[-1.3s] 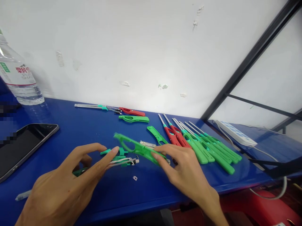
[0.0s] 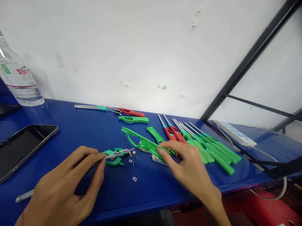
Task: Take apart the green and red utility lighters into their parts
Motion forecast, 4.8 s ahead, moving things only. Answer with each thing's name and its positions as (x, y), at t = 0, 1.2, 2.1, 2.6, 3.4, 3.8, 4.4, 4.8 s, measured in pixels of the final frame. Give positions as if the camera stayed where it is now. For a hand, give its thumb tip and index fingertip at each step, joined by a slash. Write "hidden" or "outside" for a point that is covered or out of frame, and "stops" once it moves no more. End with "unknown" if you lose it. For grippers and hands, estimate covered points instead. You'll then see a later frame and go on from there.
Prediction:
green lighter shell half: (145, 144) (157, 135) (138, 133) stops
green lighter shell half: (156, 134) hidden (158, 138) (151, 106) (144, 114) (145, 114) (142, 127) (139, 130)
metal lighter nozzle tube with teal collar and wires: (80, 173) (96, 115) (91, 114) (95, 115) stops
left hand: (100, 163)/(107, 158) (107, 116)/(110, 116) (113, 114)/(116, 114) (139, 122)/(139, 113) (134, 115)/(138, 121) (133, 119)/(140, 116) (130, 127)/(137, 121) (120, 126)/(131, 121)
right hand: (159, 148)/(157, 151) (168, 139)/(164, 141) (155, 136)/(162, 138) (148, 103)/(153, 105) (150, 109)/(152, 111) (152, 113)/(147, 110) (145, 134)/(148, 128) (141, 137)/(146, 130)

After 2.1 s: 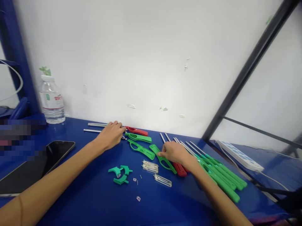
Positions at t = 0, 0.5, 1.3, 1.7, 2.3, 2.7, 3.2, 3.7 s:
green lighter shell half: (161, 157) (155, 127) (149, 134) (150, 133) (146, 145) (143, 148) (143, 146) (145, 145)
left hand: (121, 132)/(123, 132) (144, 141)/(145, 132) (140, 134)/(143, 140) (139, 137)/(145, 135) (136, 144)/(141, 139) (126, 144)/(137, 139) (130, 146)/(137, 139) (133, 145)/(136, 142)
right hand: (159, 155)/(165, 157) (153, 126)/(157, 126) (155, 130)/(156, 131) (156, 133)/(152, 130) (149, 152)/(151, 146) (145, 155)/(150, 149) (149, 148)/(154, 142) (166, 149)/(170, 146)

